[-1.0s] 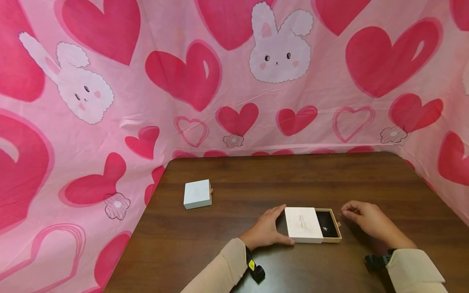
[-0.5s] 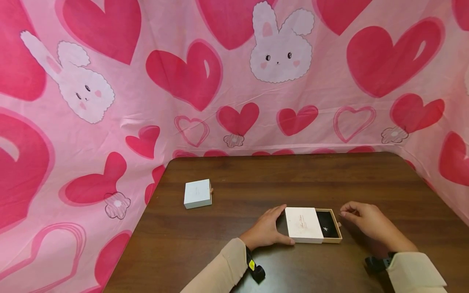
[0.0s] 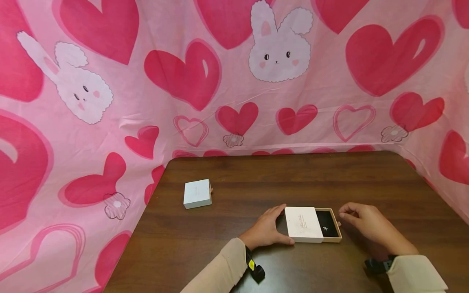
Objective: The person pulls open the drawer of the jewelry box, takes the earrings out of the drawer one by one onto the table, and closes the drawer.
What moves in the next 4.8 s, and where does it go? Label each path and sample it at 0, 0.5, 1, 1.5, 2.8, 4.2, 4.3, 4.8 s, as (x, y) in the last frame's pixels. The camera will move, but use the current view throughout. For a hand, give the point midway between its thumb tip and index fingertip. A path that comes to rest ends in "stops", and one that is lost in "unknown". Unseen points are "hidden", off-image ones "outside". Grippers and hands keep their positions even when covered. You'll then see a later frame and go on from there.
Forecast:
right hand: (342, 218) (339, 220) (337, 223) (337, 223) (331, 226) (327, 229) stops

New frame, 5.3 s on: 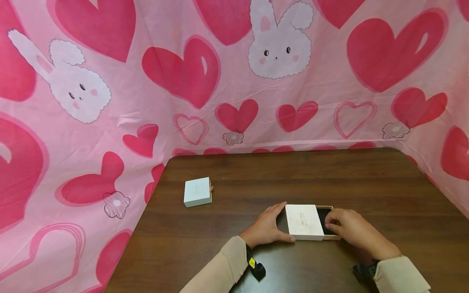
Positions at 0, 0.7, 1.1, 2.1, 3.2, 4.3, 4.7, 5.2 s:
small silver earring: (326, 225) hidden hidden hidden (327, 224) (331, 222) (334, 220) hidden
right hand: (328, 230) (329, 230) (329, 230) (330, 229) (330, 228) (332, 223) (336, 222) (342, 222)

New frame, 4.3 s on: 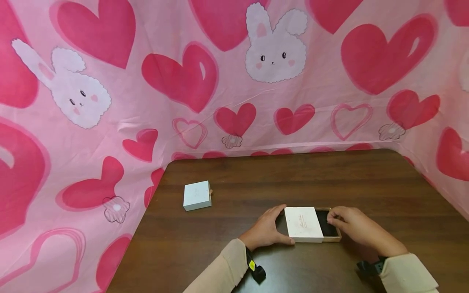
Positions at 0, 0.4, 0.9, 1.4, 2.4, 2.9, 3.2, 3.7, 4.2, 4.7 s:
right hand: (330, 224) (334, 223) (341, 223) (345, 224) (347, 222) (347, 225) stops

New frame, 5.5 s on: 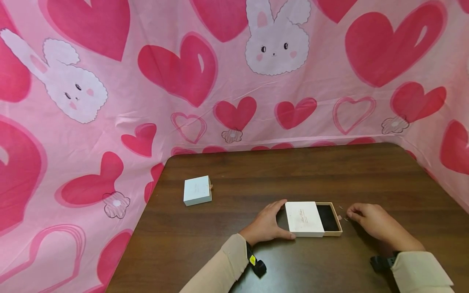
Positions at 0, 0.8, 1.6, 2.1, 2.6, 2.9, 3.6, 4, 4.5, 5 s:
right hand: (351, 218) (349, 214) (342, 215) (341, 220) stops

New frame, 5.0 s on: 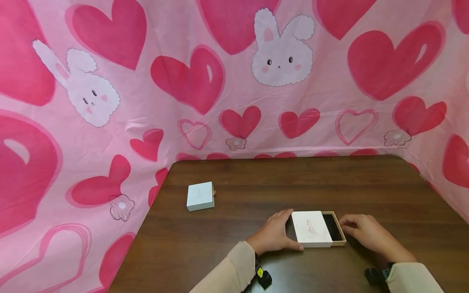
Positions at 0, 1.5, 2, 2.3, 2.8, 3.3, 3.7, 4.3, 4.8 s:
white jewelry box with sliding drawer: (311, 228) (319, 229) (321, 229) (322, 229) (325, 229) (327, 230) stops
left hand: (300, 230) (308, 231) (310, 231) (311, 231) (314, 231) (315, 231) stops

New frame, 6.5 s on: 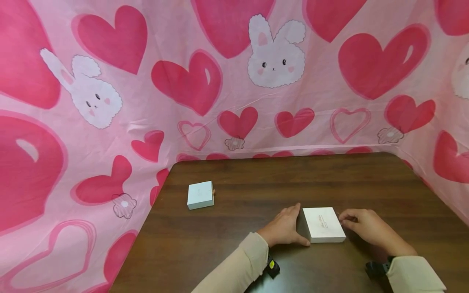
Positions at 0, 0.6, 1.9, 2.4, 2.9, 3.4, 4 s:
left hand: (307, 224) (301, 224) (271, 216) unknown
right hand: (344, 225) (338, 220) (322, 215) (318, 215) (308, 213) (303, 213) (299, 213)

